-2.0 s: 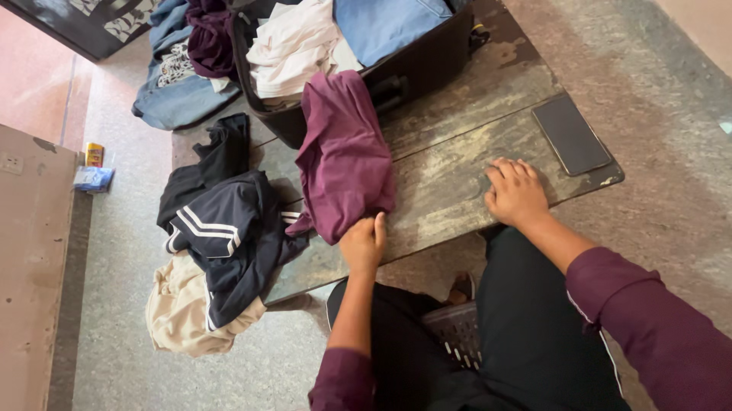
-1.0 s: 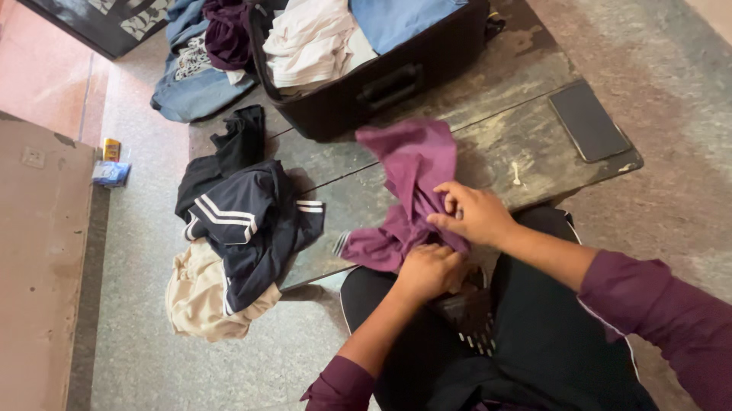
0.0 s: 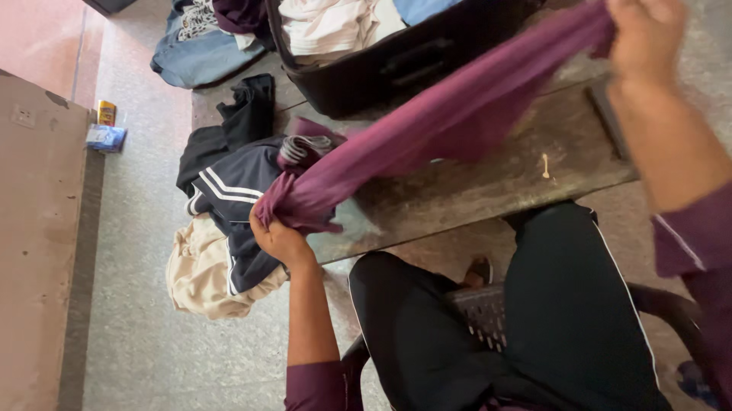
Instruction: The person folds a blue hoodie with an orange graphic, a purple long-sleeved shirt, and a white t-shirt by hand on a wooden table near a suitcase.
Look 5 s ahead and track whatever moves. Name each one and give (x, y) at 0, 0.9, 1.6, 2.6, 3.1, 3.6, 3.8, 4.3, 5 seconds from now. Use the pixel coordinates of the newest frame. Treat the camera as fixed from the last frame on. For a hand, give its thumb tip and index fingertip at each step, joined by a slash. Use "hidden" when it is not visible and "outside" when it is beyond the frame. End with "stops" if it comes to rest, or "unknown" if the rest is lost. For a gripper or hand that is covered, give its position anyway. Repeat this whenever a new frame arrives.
purple shirt with striped cuffs: (440, 120) (451, 147) (461, 158) (428, 150) (435, 147) (440, 162) (438, 152) (438, 160) (416, 133)
left hand: (270, 210)/(265, 198) (408, 210)/(419, 210) (337, 213)/(336, 192) (300, 186)/(283, 177) (306, 191)/(300, 190) (251, 183)/(242, 178) (296, 201)/(284, 194) (355, 228)/(353, 221) (361, 203)/(346, 189)
right hand: outside (457, 245)/(457, 185) (473, 202)/(489, 212) (508, 146)/(517, 125) (561, 120)/(560, 111) (561, 44)/(575, 35) (517, 159)/(542, 155) (573, 168)/(575, 159) (520, 117)/(533, 109)

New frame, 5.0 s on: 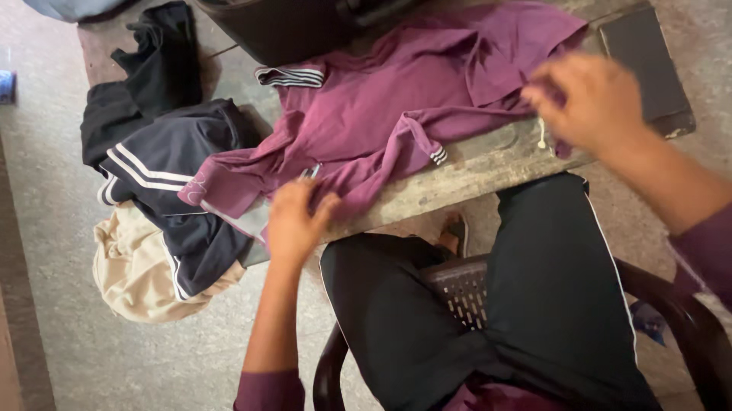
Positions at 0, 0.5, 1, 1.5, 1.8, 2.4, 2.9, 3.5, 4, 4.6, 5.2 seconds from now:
purple shirt with striped cuffs: (395, 105) (412, 122) (428, 133) (424, 145) (418, 147) (423, 149) (435, 124) (429, 129) (428, 130) (433, 128) (427, 131)
left hand: (330, 195)/(311, 177) (310, 222)/(307, 209) (338, 250)/(322, 222) (260, 266)/(253, 257) (279, 237)/(259, 226) (329, 238)/(323, 237) (353, 209)/(343, 198) (312, 181)/(317, 178) (315, 150)/(310, 148) (354, 176)/(345, 168) (358, 227)/(361, 217)
right hand: (528, 93)/(543, 82) (541, 132)/(545, 121) (549, 172)/(555, 153) (589, 139)/(590, 128) (567, 146)/(574, 134) (553, 154)/(562, 140) (545, 149)/(562, 142) (549, 153)/(559, 143) (548, 149)/(558, 140) (544, 151)/(556, 147) (550, 174)/(564, 149)

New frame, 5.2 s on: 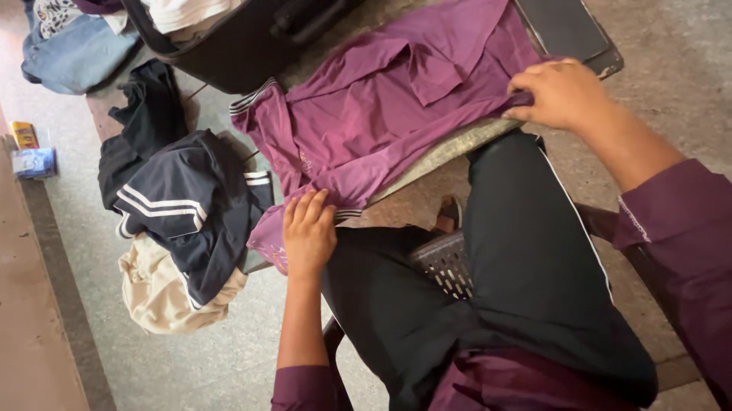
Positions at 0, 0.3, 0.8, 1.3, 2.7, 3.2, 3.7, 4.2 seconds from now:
purple shirt with striped cuffs: (377, 108) (387, 108) (387, 130) (394, 117) (382, 104) (370, 97) (388, 123) (381, 133)
left hand: (332, 215)/(332, 205) (313, 219)/(311, 208) (331, 255)/(328, 257) (294, 119)/(275, 125) (240, 120)/(233, 123) (270, 163)/(257, 161) (311, 231)/(302, 225) (319, 213)/(291, 196)
right hand: (507, 118)/(516, 89) (539, 123)/(539, 99) (552, 109)/(549, 93) (538, 115)/(546, 99) unknown

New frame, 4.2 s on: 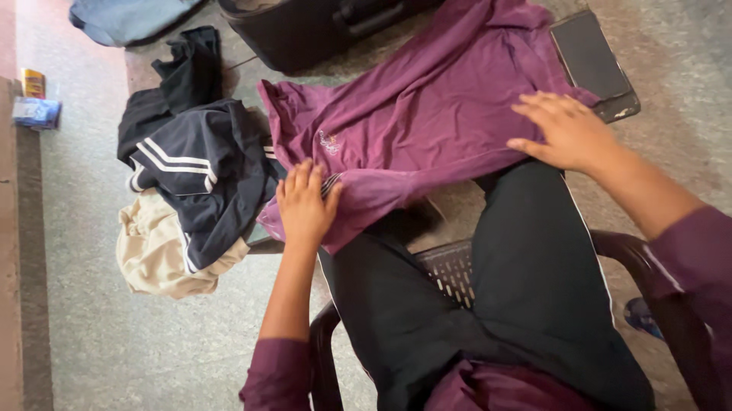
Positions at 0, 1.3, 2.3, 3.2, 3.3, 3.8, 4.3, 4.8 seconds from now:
purple shirt with striped cuffs: (417, 123) (394, 86) (409, 85) (400, 86) stops
left hand: (342, 185)/(320, 164) (330, 79)/(303, 60) (322, 180)/(314, 161) (331, 202)/(331, 193) (343, 206)/(343, 197) (347, 205)/(350, 193) (350, 208)/(350, 197) (356, 209)/(348, 198)
right hand: (512, 149)/(517, 111) (423, 57)/(437, 32) (505, 111)/(514, 92) (512, 138)/(516, 103) (513, 142)/(516, 106) stops

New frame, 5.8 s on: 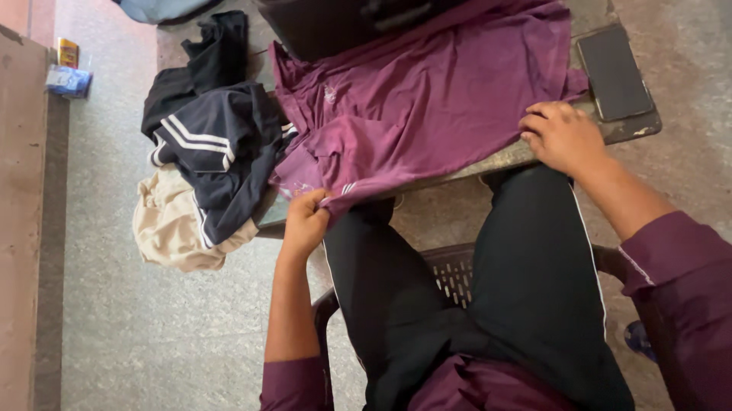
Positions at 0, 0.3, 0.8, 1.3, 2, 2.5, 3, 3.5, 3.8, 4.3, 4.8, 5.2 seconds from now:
purple shirt with striped cuffs: (429, 108) (428, 110) (438, 119) (414, 71) (419, 90) (429, 115) (442, 132) (432, 94) (430, 111) stops
left hand: (325, 211)/(337, 206) (315, 210)/(321, 199) (331, 245)/(332, 233) (284, 84)/(265, 62) (319, 180)/(319, 166) (290, 203)/(293, 192) (263, 189)/(270, 180) (362, 92)/(349, 67) (374, 123)/(356, 101) (369, 129)/(351, 109) stops
right hand: (525, 142)/(523, 125) (537, 132)/(539, 125) (549, 173)/(559, 149) (538, 32)/(564, 11) (523, 103)/(529, 91) (556, 126)/(560, 117) (610, 89)/(609, 90) (501, 65)/(517, 24) (470, 102)/(490, 70) (475, 106)/(493, 78) stops

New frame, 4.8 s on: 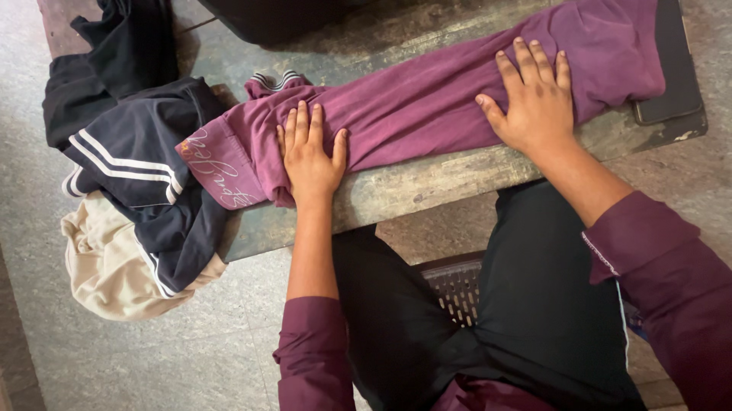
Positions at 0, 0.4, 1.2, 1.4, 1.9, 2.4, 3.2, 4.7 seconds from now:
purple shirt with striped cuffs: (423, 105) (419, 108) (421, 113) (425, 108) (412, 100) (413, 103) (438, 161) (429, 150)
left hand: (342, 130)/(316, 104) (340, 128)/(316, 104) (242, 130)/(223, 98) (226, 123)/(219, 118) (208, 234)/(215, 220) (275, 161)/(253, 172) (296, 245)/(283, 234) (293, 162)/(287, 165)
right hand: (480, 97)/(505, 56) (481, 95)/(503, 53) (546, 54)/(574, 15) (592, 32)/outside (641, 81)/(662, 56) (578, 62)/(597, 41) (636, 162)/(644, 131) (517, 110)/(539, 84)

